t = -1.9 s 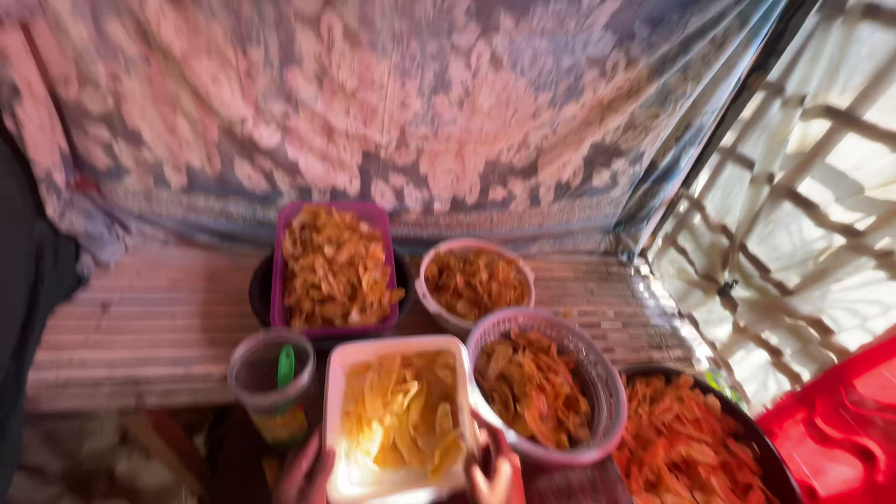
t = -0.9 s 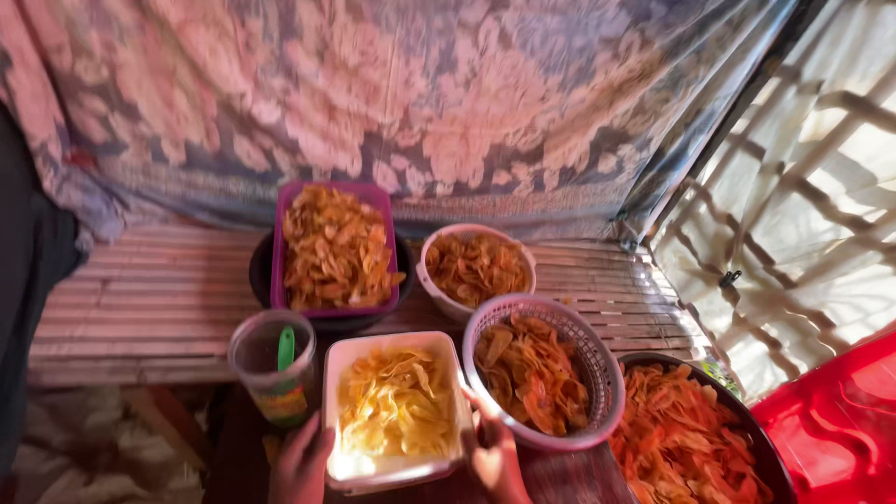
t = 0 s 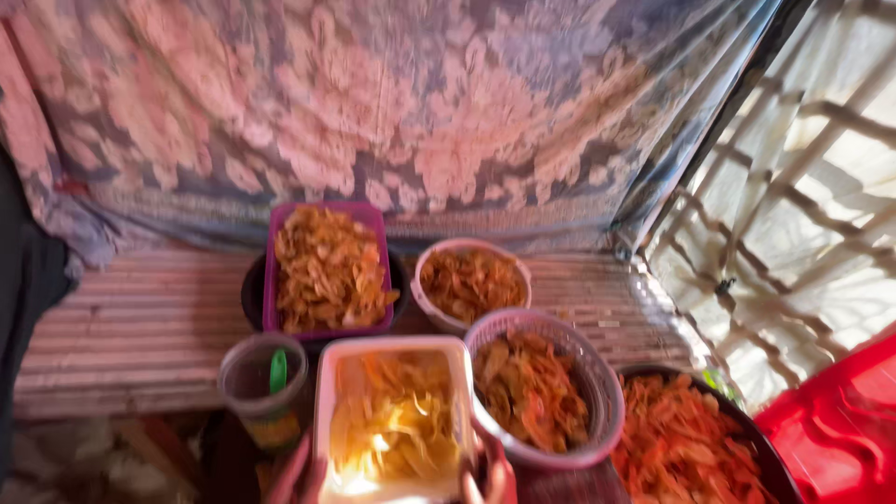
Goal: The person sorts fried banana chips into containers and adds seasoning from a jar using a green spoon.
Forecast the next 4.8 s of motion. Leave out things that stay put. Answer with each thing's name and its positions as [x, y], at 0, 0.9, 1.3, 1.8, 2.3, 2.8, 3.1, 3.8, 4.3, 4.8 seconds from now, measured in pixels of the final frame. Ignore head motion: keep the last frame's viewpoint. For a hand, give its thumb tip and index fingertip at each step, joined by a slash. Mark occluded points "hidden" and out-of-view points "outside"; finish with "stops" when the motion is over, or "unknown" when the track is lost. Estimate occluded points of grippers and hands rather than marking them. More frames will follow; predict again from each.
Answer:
left hand: [321, 438]/[316, 412] [327, 462]/[321, 434] [321, 457]/[316, 432] [323, 462]/[317, 434] [322, 447]/[320, 422] [318, 446]/[315, 424] [315, 442]/[315, 420] [322, 460]/[315, 431] stops
right hand: [474, 464]/[480, 421] [465, 447]/[470, 404] [464, 468]/[464, 423] [470, 462]/[477, 420] [467, 461]/[478, 416] [465, 451]/[466, 408] [466, 453]/[469, 415] [460, 454]/[464, 414] [464, 457]/[471, 418] [469, 464]/[472, 423]

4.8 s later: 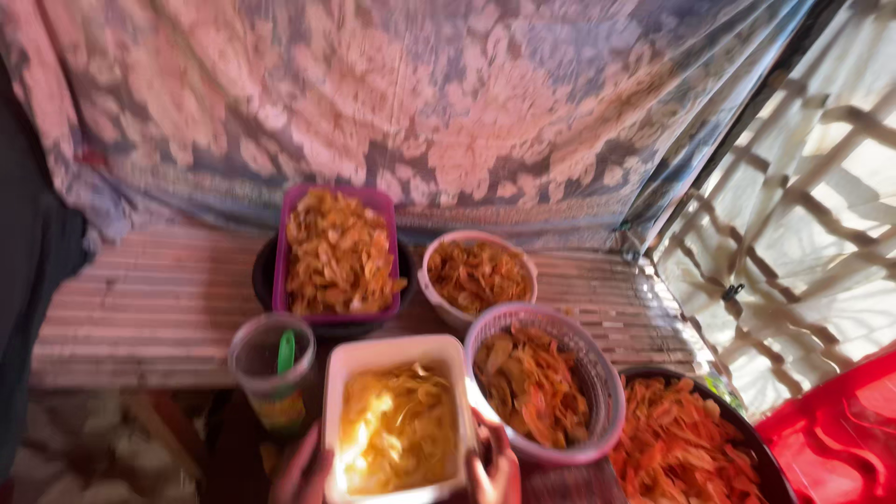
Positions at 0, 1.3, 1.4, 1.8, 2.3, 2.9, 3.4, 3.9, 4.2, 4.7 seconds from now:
left hand: [321, 436]/[317, 413] [325, 432]/[319, 402] [323, 441]/[320, 413] [324, 439]/[318, 408] [326, 426]/[323, 395] [322, 442]/[317, 413] [323, 451]/[318, 423] [323, 441]/[315, 409] [329, 448]/[324, 418] [325, 451]/[322, 421]

